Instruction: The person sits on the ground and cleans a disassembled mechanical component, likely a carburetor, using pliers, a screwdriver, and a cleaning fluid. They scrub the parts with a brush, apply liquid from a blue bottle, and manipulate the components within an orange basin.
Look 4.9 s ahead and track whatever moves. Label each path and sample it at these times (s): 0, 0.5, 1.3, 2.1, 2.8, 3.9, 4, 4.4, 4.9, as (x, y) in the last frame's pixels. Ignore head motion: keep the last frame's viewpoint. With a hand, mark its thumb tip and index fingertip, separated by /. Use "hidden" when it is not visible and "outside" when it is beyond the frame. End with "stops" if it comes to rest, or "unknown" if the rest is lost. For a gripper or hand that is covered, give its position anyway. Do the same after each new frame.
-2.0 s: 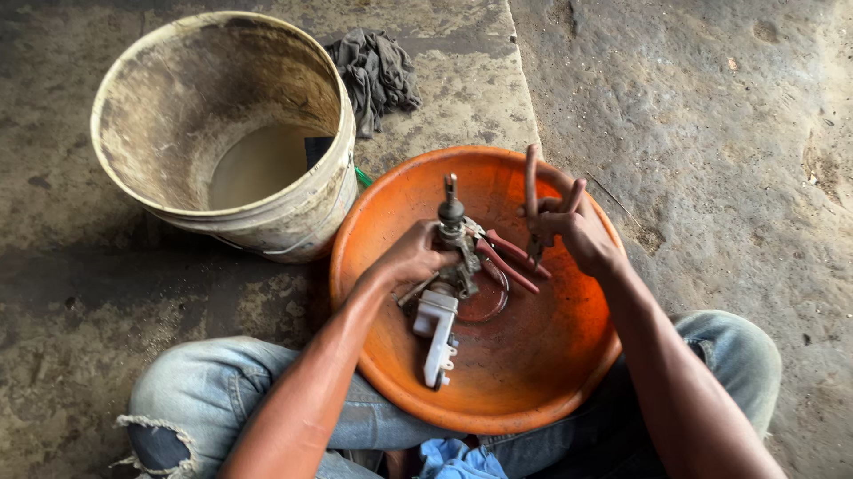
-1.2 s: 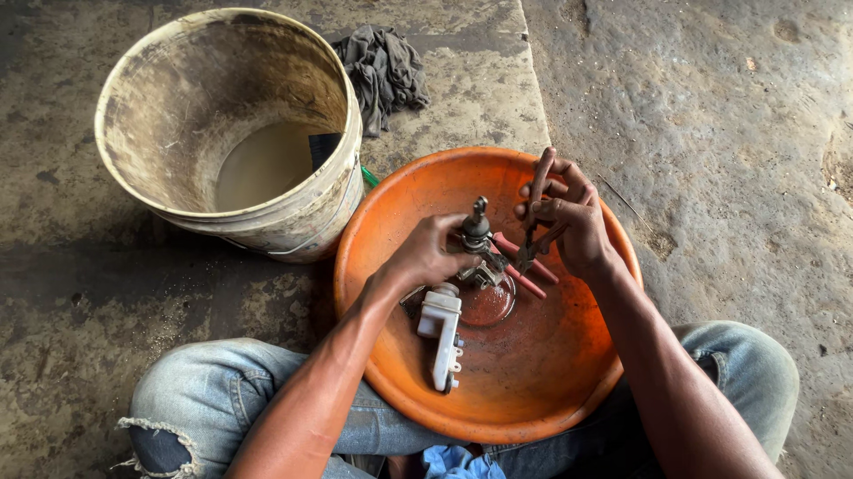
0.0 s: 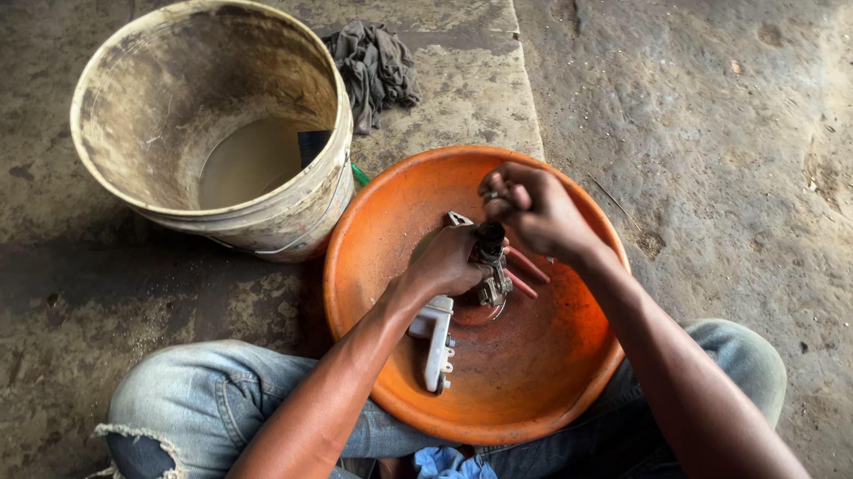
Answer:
metal cylinder housing: (492, 275) (488, 269) (477, 259) (479, 261) (473, 262) (475, 263) (472, 261) (482, 257) (484, 254)
brown-handled snap ring pliers: (510, 197) (556, 228) (503, 227) (549, 226) (496, 271) (517, 260) (531, 242) (536, 169) (516, 165)
push rod with rubber boot: (490, 228) (513, 221) hidden (480, 213) (489, 202) hidden hidden hidden hidden
left hand: (496, 259)/(496, 254) (487, 266)/(497, 238) (495, 250)/(497, 249) (500, 223)/(500, 231) (511, 212)/(490, 195) (476, 237)/(466, 223) (490, 240)/(468, 209) (514, 220)/(474, 210) (481, 226)/(475, 224)
right hand: (492, 200)/(488, 195) (533, 212)/(533, 201) (477, 227)/(492, 206) (520, 191)/(523, 164) (475, 247)/(478, 217) (488, 253)/(494, 219) (520, 218)/(516, 183) (565, 139)/(555, 60) (531, 137)/(507, 72)

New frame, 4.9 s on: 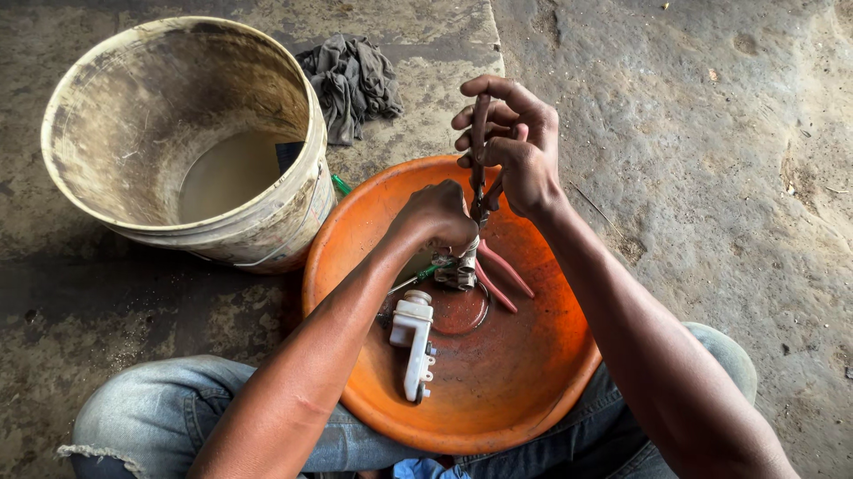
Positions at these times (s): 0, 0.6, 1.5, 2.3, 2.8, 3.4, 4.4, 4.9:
brown-handled snap ring pliers: (481, 180) (476, 180) (469, 185) (541, 199) (507, 309) (517, 301) (511, 298) (504, 295)
push rod with rubber boot: hidden hidden hidden (438, 252) (425, 241) (451, 240) (431, 230) (397, 295)
left hand: (455, 239)/(449, 237) (449, 242)/(445, 235) (465, 238)/(449, 216) (462, 250)/(464, 245) (443, 226)/(445, 233) (454, 239)/(444, 232) (424, 229)/(426, 222) (408, 275)/(407, 252)
right hand: (495, 153)/(468, 90) (491, 171)/(462, 101) (487, 129)/(455, 139) (542, 169)/(523, 126) (439, 281)/(454, 245) (471, 277)/(455, 256) (460, 275)/(447, 249) (453, 267)/(452, 244)

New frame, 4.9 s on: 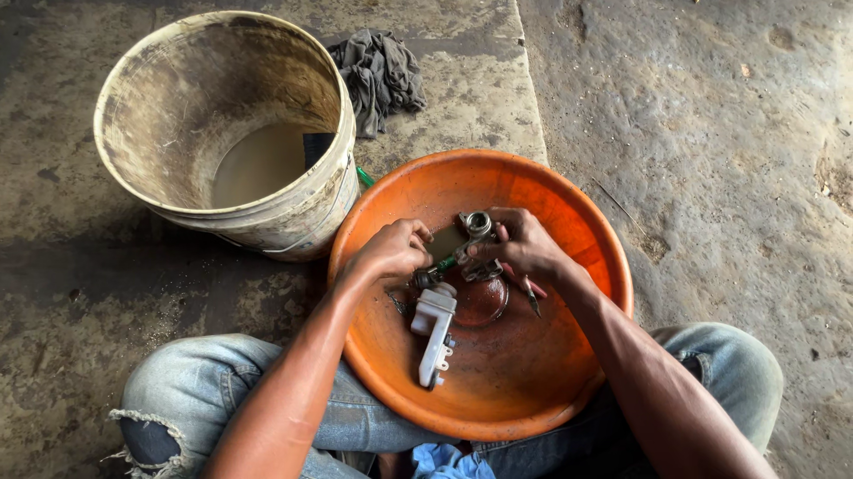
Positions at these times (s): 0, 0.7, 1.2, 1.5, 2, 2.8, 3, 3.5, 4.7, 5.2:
metal cylinder housing: (480, 247) (473, 234) (418, 222) (422, 222) (427, 222) (407, 207) (403, 203) (417, 209) (414, 202) (426, 199)
brown-handled snap ring pliers: (524, 283) (495, 274) (502, 268) (483, 303) (489, 328) (470, 231) (496, 199) (484, 208) (542, 164) (472, 244)
left hand: (429, 263)/(428, 242) (453, 247)/(457, 232) (427, 220)/(412, 223) (429, 225)/(420, 216) (447, 240)/(437, 216) (415, 224)/(406, 210) (416, 218)/(404, 205) (430, 225)/(422, 202) (429, 216)/(419, 200) (434, 217)/(427, 191)
right hand: (475, 255)/(474, 233) (510, 202)/(499, 214) (493, 221)/(498, 210) (488, 271)/(484, 271) (508, 343)/(479, 313) (485, 266)/(495, 222) (477, 257)/(502, 209) (480, 251)/(501, 209) (522, 241)/(531, 191) (487, 261)/(487, 223)

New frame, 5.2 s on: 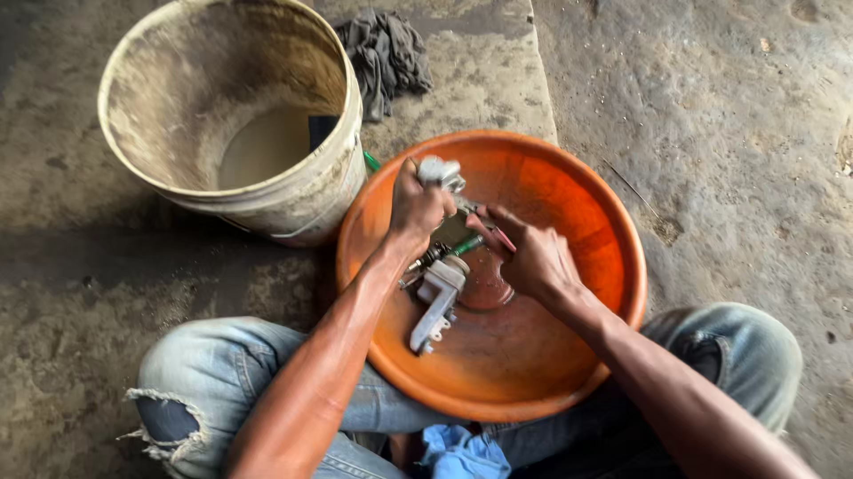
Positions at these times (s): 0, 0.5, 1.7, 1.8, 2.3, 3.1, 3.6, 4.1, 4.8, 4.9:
metal cylinder housing: (439, 182) (434, 183) (441, 199) (457, 191) (613, 84) (636, 97) (608, 92) (635, 88) (492, 204) (484, 209)
brown-handled snap ring pliers: (485, 228) (540, 156) (492, 253) stops
left hand: (447, 200)/(440, 174) (446, 202)/(426, 175) (450, 182)/(425, 163) (474, 179)/(446, 160) (509, 154)/(494, 133) (448, 181)/(488, 138) (448, 187)/(480, 141) (447, 191)/(472, 137) (490, 186)/(495, 184) (471, 184)/(482, 185)
right hand: (501, 244)/(501, 206) (534, 211)/(545, 170) (474, 274)/(489, 185) (461, 257)/(487, 156) (585, 110)/(622, 24) (623, 101)/(646, 53) (592, 112)/(616, 53) (617, 106)/(673, 28) (494, 228)/(494, 141) (496, 234)/(495, 149)

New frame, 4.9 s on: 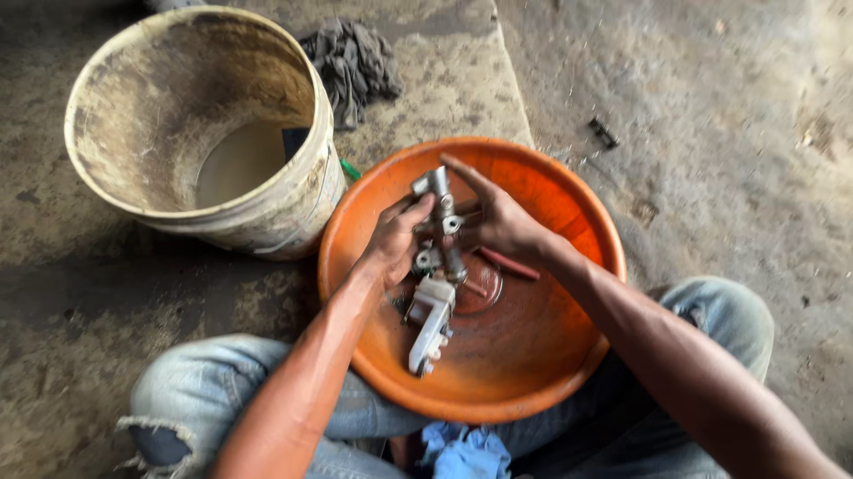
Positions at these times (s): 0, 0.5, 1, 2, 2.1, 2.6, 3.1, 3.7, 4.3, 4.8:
metal cylinder housing: (444, 220) (432, 235) (419, 240) (426, 254) (427, 251) (424, 248) (422, 256) (422, 252) (424, 246) (424, 258)
red-handled combination pliers: (504, 261) (488, 244) (500, 233) (475, 224) (478, 213) (487, 202) (466, 224) (473, 214) (521, 175) (466, 236)
left hand: (429, 196)/(441, 196) (423, 213)/(440, 226) (410, 210)/(426, 225) (422, 213)/(438, 235) (419, 215)/(437, 234) (413, 215)/(433, 229) (411, 230)/(433, 238) (413, 213)/(431, 224) (412, 224)/(426, 233) (407, 226)/(426, 235)
right hand: (456, 243)/(450, 161) (484, 253)/(517, 254) (500, 246)/(529, 236) (491, 252)/(505, 225) (498, 245)/(505, 223) (490, 232)/(496, 215) (478, 246)/(495, 229) (486, 241)/(494, 219) (512, 218)/(533, 190) (496, 274)/(491, 236)

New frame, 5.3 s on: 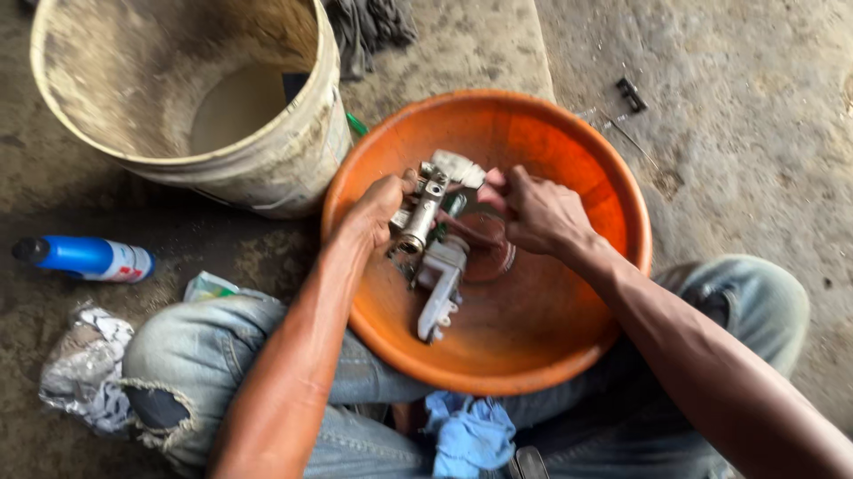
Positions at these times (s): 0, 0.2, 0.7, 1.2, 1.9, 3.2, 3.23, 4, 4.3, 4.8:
metal cylinder housing: (422, 210) (424, 202) (424, 197) (430, 196) (409, 226) (425, 156) stops
red-handled combination pliers: (480, 182) (508, 153) (485, 176) (480, 180) (485, 202) (491, 216) (492, 216) (489, 208) stops
left hand: (412, 179)/(431, 187) (411, 173)/(431, 180) (407, 165)/(432, 183) (408, 163)/(430, 175) (414, 185)/(430, 200) (419, 163)/(409, 139) stops
right hand: (496, 205)/(514, 185) (508, 186)/(519, 163) (499, 197)/(497, 176) (499, 211)/(493, 180) (502, 222)/(509, 204) (525, 263)/(480, 238) (525, 262)/(481, 238) (520, 247)/(481, 228) (525, 252)/(486, 232) (526, 250)/(486, 233)

